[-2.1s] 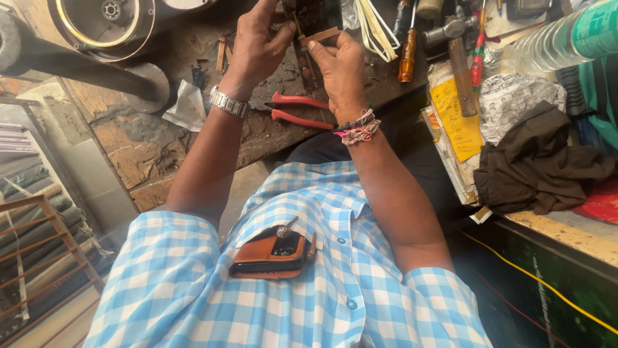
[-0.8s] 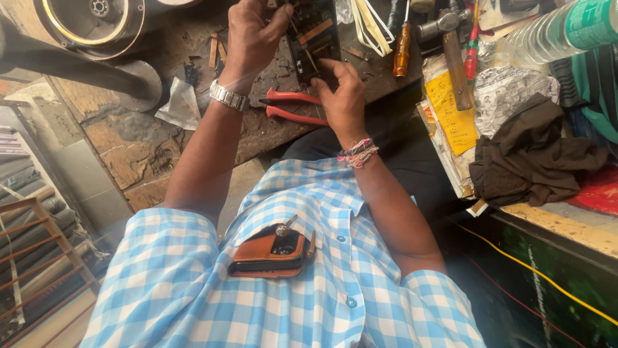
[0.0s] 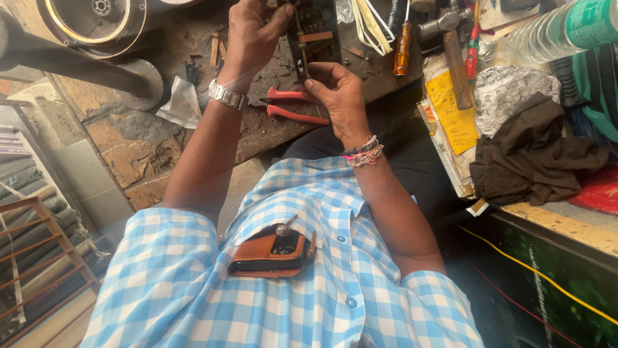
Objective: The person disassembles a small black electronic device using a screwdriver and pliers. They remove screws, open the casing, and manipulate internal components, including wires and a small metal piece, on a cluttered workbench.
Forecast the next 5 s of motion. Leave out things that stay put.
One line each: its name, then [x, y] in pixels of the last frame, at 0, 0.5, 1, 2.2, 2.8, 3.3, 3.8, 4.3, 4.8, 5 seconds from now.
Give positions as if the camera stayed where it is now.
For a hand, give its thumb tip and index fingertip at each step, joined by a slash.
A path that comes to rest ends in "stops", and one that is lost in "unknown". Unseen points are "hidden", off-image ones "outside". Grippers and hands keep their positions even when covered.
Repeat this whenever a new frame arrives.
brass rod assembly with copper strip: [301, 41] [300, 36] [305, 30] [309, 37] [302, 35] [301, 35] [304, 37] [309, 37] [328, 33] [336, 37]
left hand: [289, 6]/outside [300, 44]/[298, 28] [305, 29]/[310, 25] [311, 36]/[317, 29] [301, 35]/[305, 27] [299, 33]/[306, 25] [302, 37]/[307, 26] [302, 40]/[298, 24] [306, 72]/[314, 65] [304, 71]/[311, 68]
right hand: [307, 82]/[307, 67] [311, 90]/[321, 68] [318, 91]/[316, 77] [317, 90]/[316, 74] [315, 88]/[321, 68] [313, 88]/[315, 72] [318, 89]/[316, 80] [319, 87]/[318, 79] [322, 84]/[324, 71] [327, 83]/[328, 72]

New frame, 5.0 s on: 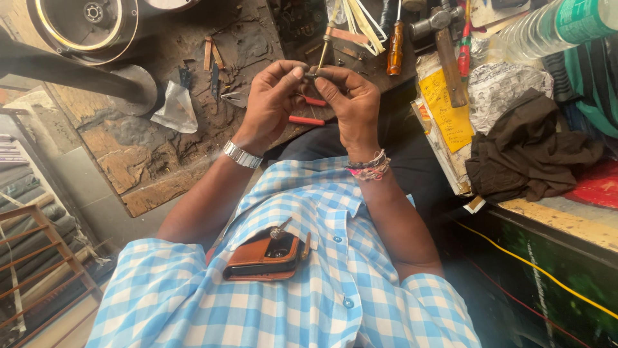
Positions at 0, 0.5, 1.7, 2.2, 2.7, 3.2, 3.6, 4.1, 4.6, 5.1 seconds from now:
brass rod assembly with copper strip: [327, 37] [351, 60] [346, 65] [347, 67] [348, 71] [358, 67] [354, 66] [359, 71] stops
left hand: [297, 71]/[304, 68] [306, 76]/[314, 77] [316, 100]/[319, 82] [321, 104]/[316, 74] [313, 89]/[309, 72] [316, 95]/[317, 70] [311, 91]/[317, 77] [308, 82]/[313, 66] stops
right hand: [320, 83]/[321, 71] [340, 73]/[336, 63] [340, 73]/[341, 55] [338, 74]/[343, 56] [341, 76]/[349, 58] [351, 71]/[357, 57] [352, 71]/[349, 59] [352, 72]/[358, 66] stops

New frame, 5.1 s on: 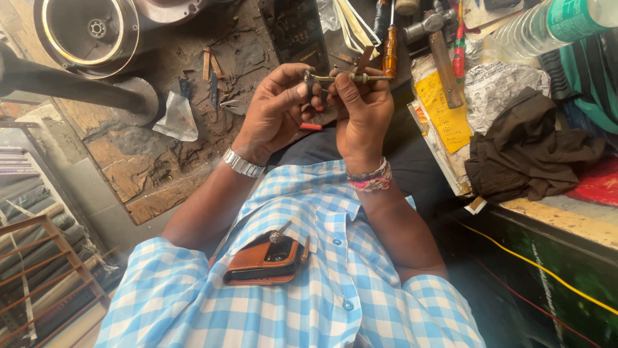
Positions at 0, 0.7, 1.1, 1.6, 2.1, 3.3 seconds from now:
brass rod assembly with copper strip: [353, 78] [347, 70] [339, 83] [343, 83] [338, 80] [336, 94]
left hand: [301, 87]/[309, 70] [305, 91]/[314, 81] [306, 89]/[312, 75] [314, 92]/[313, 69] [308, 85]/[299, 56] [294, 89]/[295, 74]
right hand: [344, 78]/[352, 71] [345, 77]/[337, 62] [341, 82]/[338, 81] [341, 81]/[343, 79] [344, 79]/[339, 78] [342, 90]/[345, 101]

